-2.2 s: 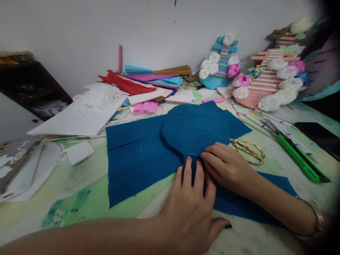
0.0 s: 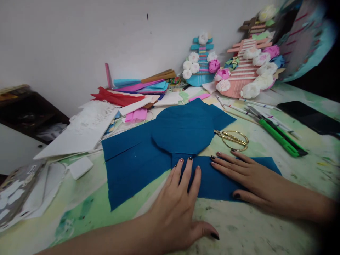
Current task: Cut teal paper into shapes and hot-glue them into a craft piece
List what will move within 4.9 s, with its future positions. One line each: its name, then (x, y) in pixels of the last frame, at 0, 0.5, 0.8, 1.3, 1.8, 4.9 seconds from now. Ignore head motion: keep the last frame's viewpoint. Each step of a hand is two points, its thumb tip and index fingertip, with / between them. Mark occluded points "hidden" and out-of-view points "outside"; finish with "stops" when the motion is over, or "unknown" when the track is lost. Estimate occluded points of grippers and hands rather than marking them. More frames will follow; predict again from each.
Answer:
blue hot glue gun: hidden hidden outside outside hidden (217, 188)
left hand: (218, 232)/(200, 170) (225, 251)/(206, 191) (224, 254)/(209, 195) outside/(219, 200) outside/(213, 199) (243, 209)/(225, 190)
right hand: (233, 195)/(214, 166) (239, 192)/(222, 166) (306, 197)/(293, 173) outside outside outside/(323, 197)

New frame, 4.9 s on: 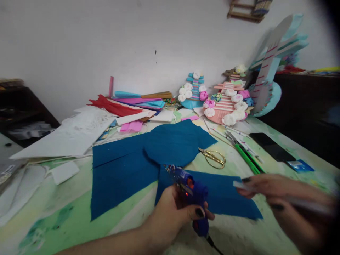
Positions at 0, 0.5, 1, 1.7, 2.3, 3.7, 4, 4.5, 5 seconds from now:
blue hot glue gun: (191, 190) (195, 200) (195, 203) (196, 207) (196, 209) (213, 181) (202, 180) (199, 187) (210, 201)
long translucent glue stick: (287, 199) outside outside outside outside (269, 196) (253, 189) (252, 200) (266, 208)
left hand: (208, 209)/(200, 199) (213, 232)/(208, 203) (213, 239)/(215, 224) (216, 251)/(217, 224) (213, 250)/(221, 238) outside (156, 152)/(146, 165) (157, 155)/(152, 167) (158, 154)/(153, 156)
right hand: (264, 201)/(257, 200) (246, 237)/(246, 236) (233, 228)/(236, 230) (240, 242)/(245, 240) (238, 230)/(239, 234) (206, 194)/(204, 195) (194, 188)/(196, 189) (193, 196)/(198, 201) (205, 214)/(204, 204)

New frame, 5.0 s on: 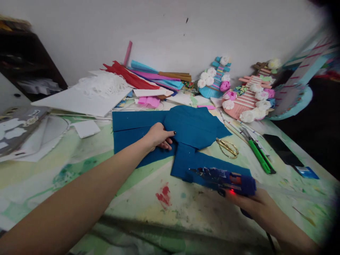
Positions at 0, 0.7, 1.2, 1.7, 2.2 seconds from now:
blue hot glue gun: (228, 181) (216, 169) (215, 154) (209, 168) (233, 164)
long translucent glue stick: (292, 195) (278, 171) (272, 154) (272, 164) (293, 170)
right hand: (224, 190)/(219, 183) (210, 178)/(205, 173) (210, 159)/(211, 166) (204, 177)/(207, 180) (224, 171)/(228, 178)

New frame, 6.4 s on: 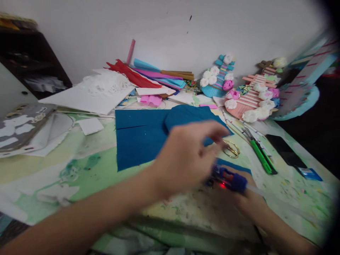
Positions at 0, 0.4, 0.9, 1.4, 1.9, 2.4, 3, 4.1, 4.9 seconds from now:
blue hot glue gun: (227, 179) (207, 156) (205, 153) (214, 155) (224, 159) (218, 155) (222, 158) (223, 158) (219, 156)
long translucent glue stick: (284, 207) (262, 175) (260, 173) (271, 176) (283, 181) (277, 175) (281, 180) (281, 182) (279, 171)
left hand: (217, 140)/(222, 138) (176, 128)/(170, 134) (176, 131)/(168, 127) stops
right hand: (212, 178)/(217, 182) (201, 162)/(205, 166) (199, 159)/(203, 161) (207, 161)/(213, 166) (215, 164)/(217, 167) (209, 160)/(217, 166) (214, 163)/(217, 167) (213, 163)/(218, 167) (210, 162)/(212, 166)

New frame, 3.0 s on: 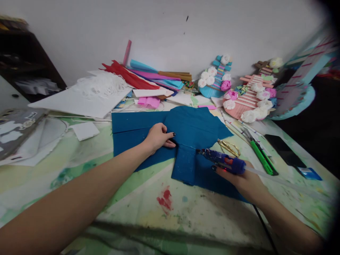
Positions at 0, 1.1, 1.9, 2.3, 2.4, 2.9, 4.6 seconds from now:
blue hot glue gun: (223, 161) (225, 161) (220, 159) (225, 162) (219, 159) (206, 160) (212, 186)
long translucent glue stick: (286, 184) (286, 186) (284, 175) (289, 184) (283, 180) (269, 171) (272, 199)
right hand: (215, 167)/(218, 170) (215, 166)/(219, 170) (211, 166)/(213, 169) (216, 168)/(216, 168) (210, 165)/(211, 166) (200, 168)/(202, 171) (210, 195)/(213, 199)

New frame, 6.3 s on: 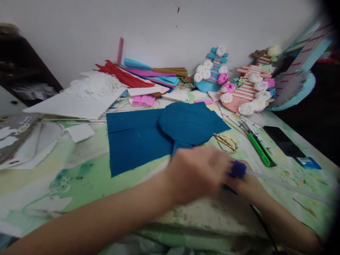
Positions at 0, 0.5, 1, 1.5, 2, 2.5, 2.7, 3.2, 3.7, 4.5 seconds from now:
blue hot glue gun: (235, 170) (229, 164) (222, 158) (216, 153) (213, 163) (207, 148) (208, 156) (214, 161) (223, 158) (307, 192)
long translucent glue stick: (286, 186) (281, 176) (276, 165) (272, 156) (272, 161) (264, 153) (267, 159) (281, 167) (289, 175) hidden
left hand: (222, 162)/(217, 164) (292, 211)/(279, 202) (224, 144)/(219, 144) (169, 125)/(162, 134) (170, 130)/(166, 130) (170, 130)/(165, 130) (170, 130)/(165, 129) (172, 130)/(167, 130) (169, 129)/(166, 128) (174, 128)/(169, 127)

